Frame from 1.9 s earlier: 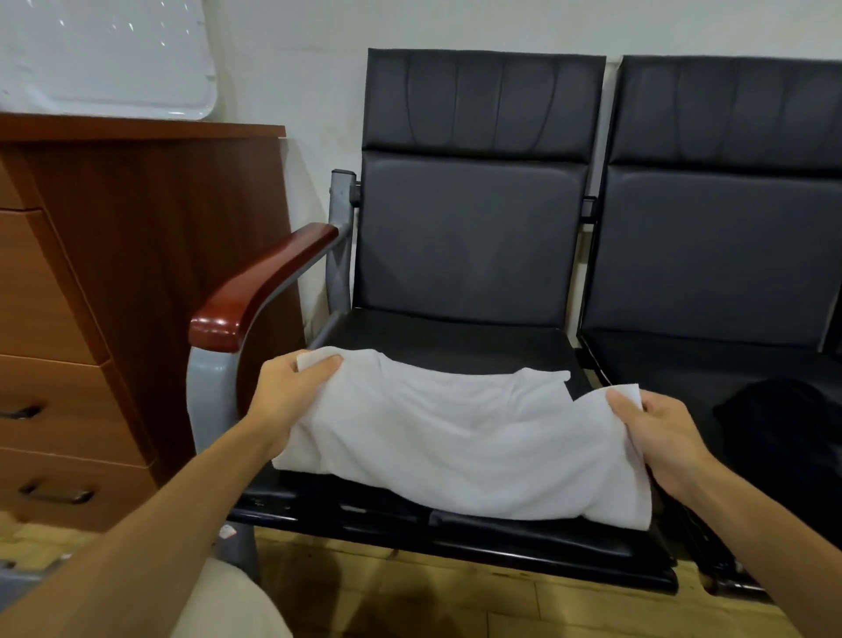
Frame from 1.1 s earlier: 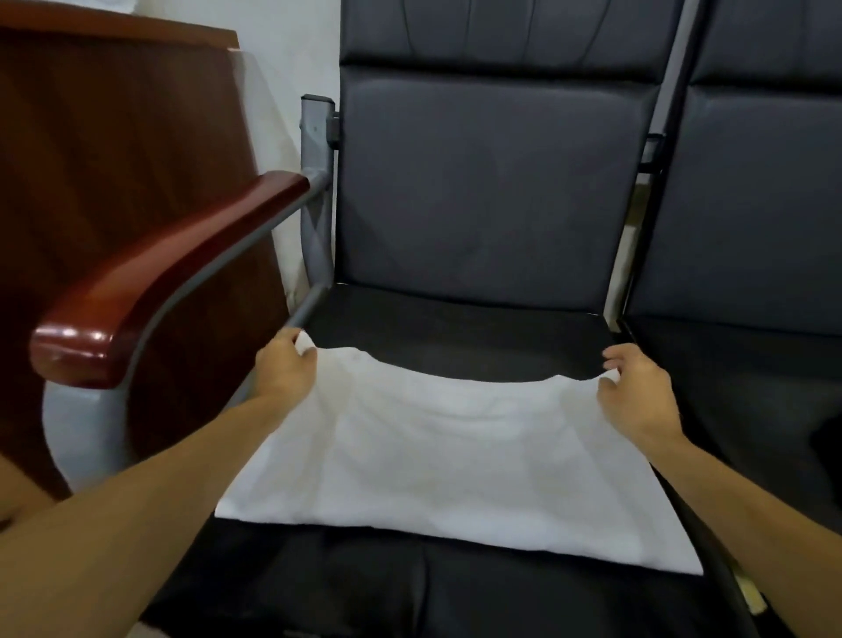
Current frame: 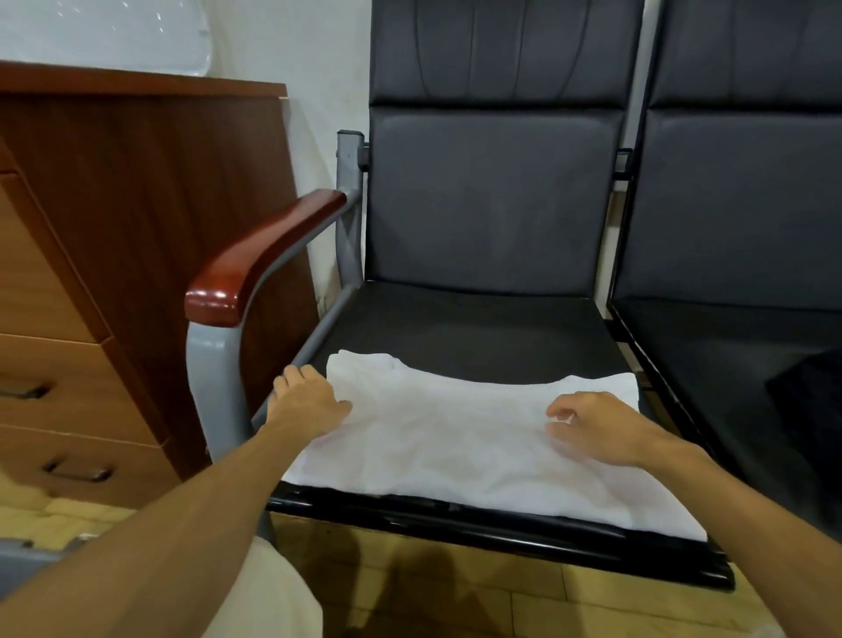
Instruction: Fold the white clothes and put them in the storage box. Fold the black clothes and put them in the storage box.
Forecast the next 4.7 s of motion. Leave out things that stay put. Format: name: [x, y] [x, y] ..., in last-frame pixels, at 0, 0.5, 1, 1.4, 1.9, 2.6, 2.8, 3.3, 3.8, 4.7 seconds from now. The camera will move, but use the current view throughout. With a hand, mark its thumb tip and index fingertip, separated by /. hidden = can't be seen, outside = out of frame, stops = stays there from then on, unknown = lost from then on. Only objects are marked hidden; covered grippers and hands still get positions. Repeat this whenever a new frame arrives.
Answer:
white T-shirt: [476, 441] [520, 446] [592, 452] [587, 469] [547, 462] [475, 452] [476, 441] [308, 380] outside outside
left hand: [348, 401]/[308, 372] [412, 372]/[402, 370] [595, 391]/[593, 388] [612, 420]/[640, 408] [526, 456]/[529, 434] [422, 418]/[404, 415] [423, 385]/[408, 380] [263, 305]/[267, 312] outside outside
right hand: [546, 425]/[546, 414] [635, 382]/[629, 386] [709, 389]/[693, 383] [704, 409]/[688, 412] [629, 415]/[634, 433] [510, 442]/[536, 441] [517, 403]/[515, 413] [380, 325]/[364, 277] outside [14, 637]/outside

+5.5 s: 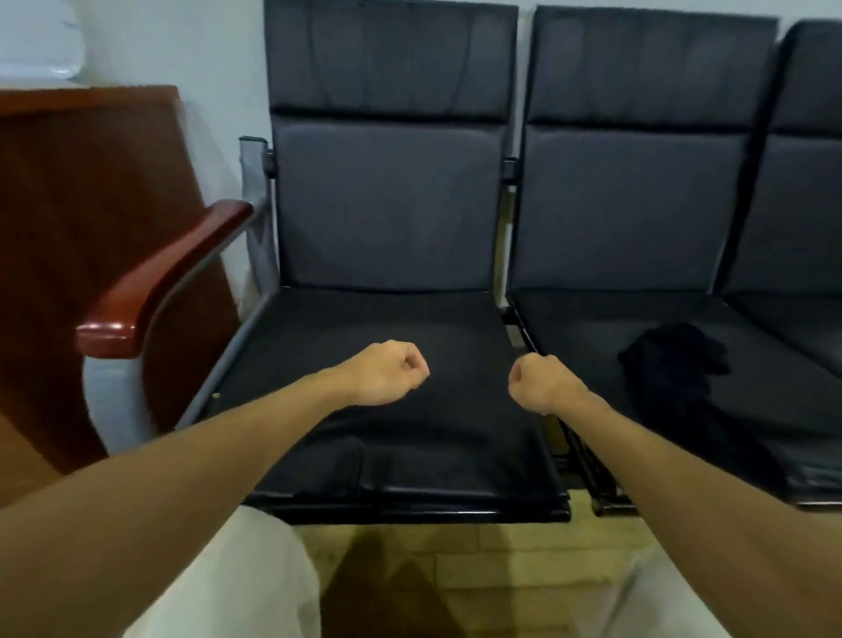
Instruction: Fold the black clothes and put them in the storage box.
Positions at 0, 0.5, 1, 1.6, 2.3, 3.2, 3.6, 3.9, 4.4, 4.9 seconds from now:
black T-shirt: [687, 401] [684, 405] [646, 412] [450, 395] [419, 388] [427, 424] [422, 417] [410, 423] [385, 404] [420, 431]
left hand: [421, 375]/[430, 377] [586, 392]/[595, 396] [521, 385]/[533, 390] [382, 391]/[384, 396] [378, 394]/[380, 375] [353, 403]/[343, 428] [380, 396]/[372, 390] [377, 408]/[362, 413] [292, 341]/[295, 348] [346, 428]/[341, 424]
right hand: [514, 384]/[512, 386] [647, 408]/[676, 394] [625, 393]/[613, 391] [401, 403]/[395, 411] [403, 406]/[412, 408] [464, 394]/[496, 410] [446, 364]/[456, 369] [417, 371]/[420, 352] [458, 321]/[448, 321] [442, 363]/[452, 387]

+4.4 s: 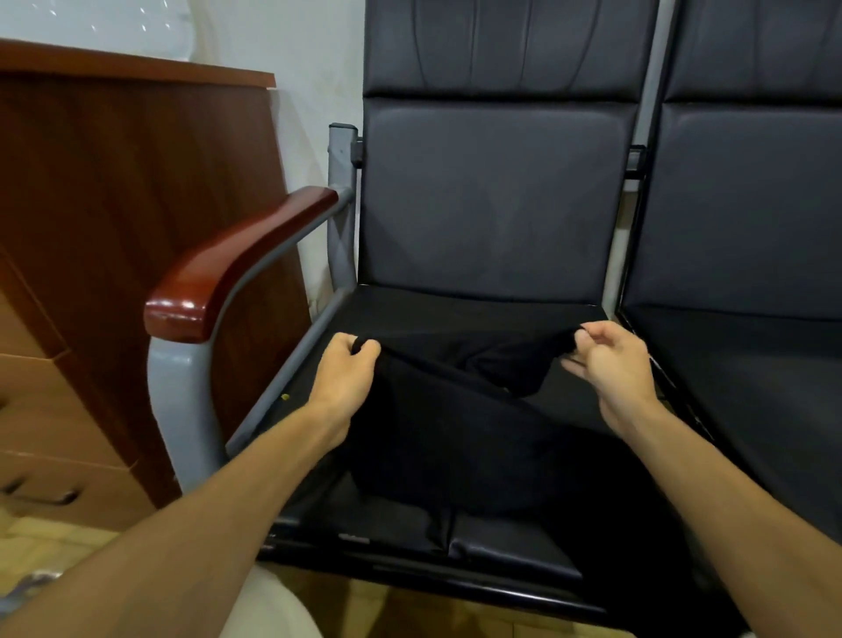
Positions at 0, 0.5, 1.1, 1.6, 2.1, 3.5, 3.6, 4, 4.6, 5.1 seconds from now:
black T-shirt: [480, 434] [529, 477] [535, 465] [549, 526] [540, 504] [507, 464] [510, 472] [492, 507] [559, 485] [520, 481]
left hand: [373, 343]/[376, 352] [439, 464]/[427, 455] [438, 400]/[450, 405] [430, 534]/[439, 492] [420, 468]/[436, 439] [359, 360]/[379, 374] [382, 356]/[391, 381] [417, 450]/[410, 428] [545, 488]/[576, 486] [482, 462]/[477, 445]
right hand: [579, 336]/[567, 334] [565, 389]/[576, 422] [578, 381]/[581, 408] [572, 432]/[578, 438] [584, 368]/[570, 378] [571, 453]/[555, 429] [586, 471]/[557, 437] [520, 491]/[527, 459] [655, 406]/[625, 381] [560, 478]/[548, 437]

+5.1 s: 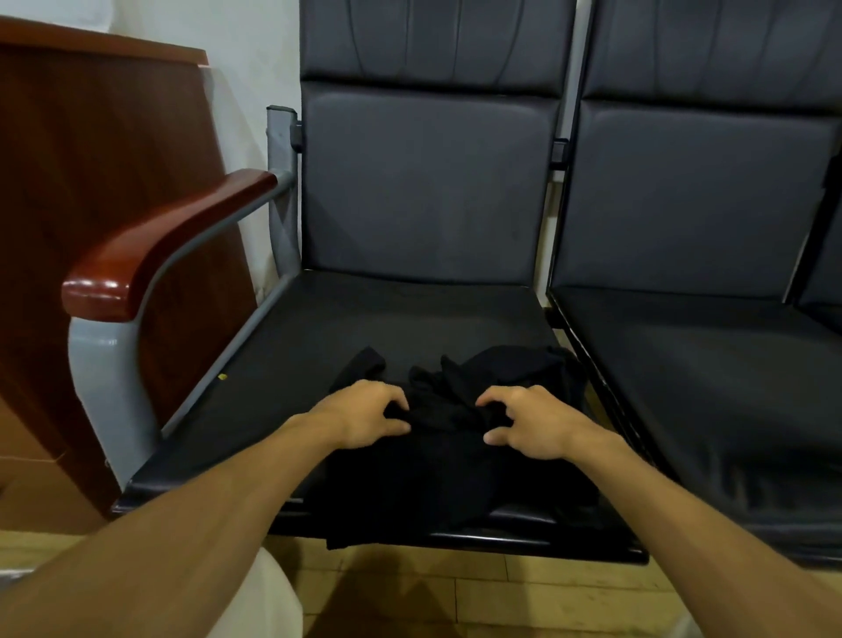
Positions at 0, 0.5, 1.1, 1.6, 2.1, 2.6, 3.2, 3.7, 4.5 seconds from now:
black T-shirt: [447, 441] [479, 429] [448, 450] [444, 439] [415, 441] [408, 474] [435, 458] [439, 422] [460, 436]
left hand: [414, 426]/[410, 412] [429, 428]/[425, 428] [436, 397]/[415, 378] [345, 352]/[340, 360] [322, 354]/[322, 359] [438, 354]/[450, 379] [375, 465]/[366, 413] [355, 371]/[357, 342] [391, 374]/[397, 370]
right hand: [481, 435]/[473, 401] [567, 385]/[568, 364] [491, 408]/[497, 381] [594, 359]/[584, 353] [483, 377]/[487, 346] [445, 342]/[425, 380] [550, 353]/[539, 330] [546, 417]/[554, 413] [527, 451]/[526, 440]

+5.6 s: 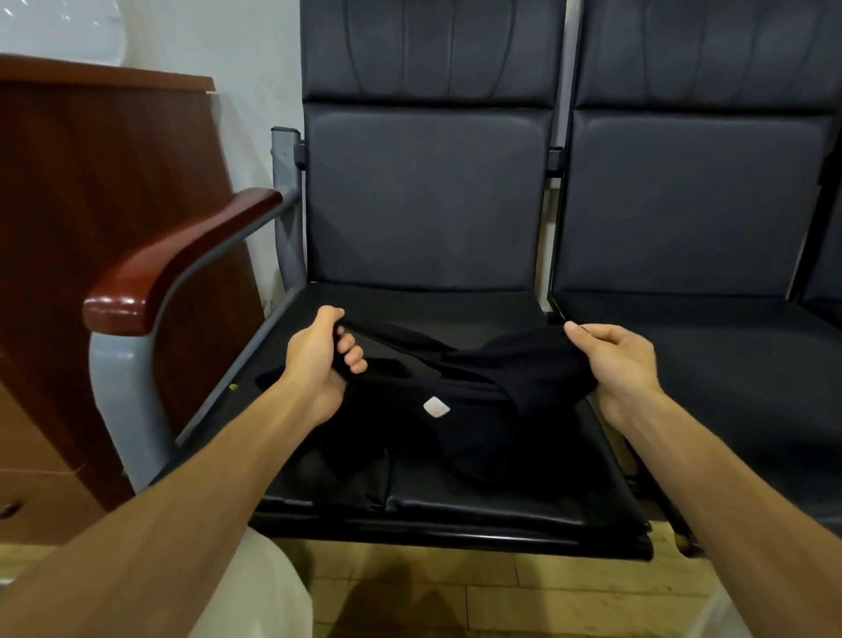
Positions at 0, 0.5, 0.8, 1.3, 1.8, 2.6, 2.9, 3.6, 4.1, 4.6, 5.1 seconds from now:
black T-shirt: [460, 401] [480, 440] [480, 435] [492, 417] [473, 421] [470, 429] [470, 423] [442, 437] [449, 474] [457, 474] [449, 479]
left hand: [350, 315]/[341, 334] [435, 439]/[427, 481] [448, 378]/[453, 389] [453, 356]/[456, 377] [416, 367]/[419, 376] [423, 409]/[397, 400] [390, 343]/[384, 347] [313, 343]/[316, 317] [299, 409]/[310, 397] [322, 370]/[319, 373] [305, 408]/[295, 377]
right hand: [560, 328]/[564, 332] [557, 418]/[578, 443] [534, 405]/[558, 423] [581, 357]/[571, 354] [581, 366]/[580, 347] [580, 372]/[559, 374] [620, 373]/[605, 343] [572, 395]/[547, 401] [576, 422]/[567, 423] [580, 394]/[568, 389] [598, 434]/[589, 415]

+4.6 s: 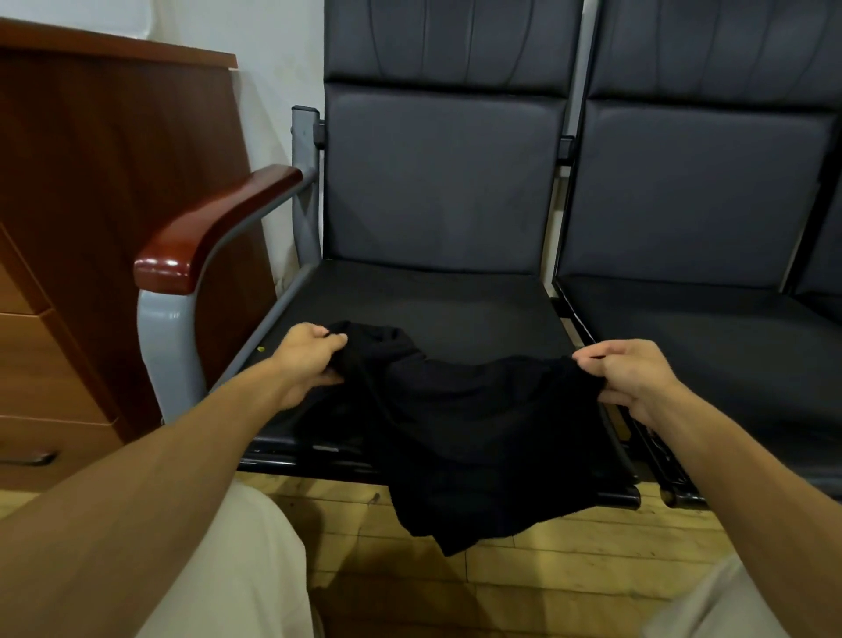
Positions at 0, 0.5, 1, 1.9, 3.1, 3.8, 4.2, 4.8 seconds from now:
black T-shirt: [467, 431] [460, 436] [457, 452] [445, 416] [492, 407] [458, 396] [412, 431] [413, 417]
left hand: [346, 335]/[344, 337] [329, 369]/[321, 341] [346, 427]/[362, 410] [343, 381]/[336, 373] [414, 248]/[417, 270] [251, 223]/[263, 236] [214, 230]/[228, 224] [226, 236]/[237, 244]
right hand: [581, 365]/[571, 360] [596, 400]/[589, 384] [585, 451]/[557, 440] [558, 355]/[560, 365] [532, 270]/[513, 306] [665, 175]/[641, 178] [647, 242]/[614, 242] [639, 296]/[613, 315]

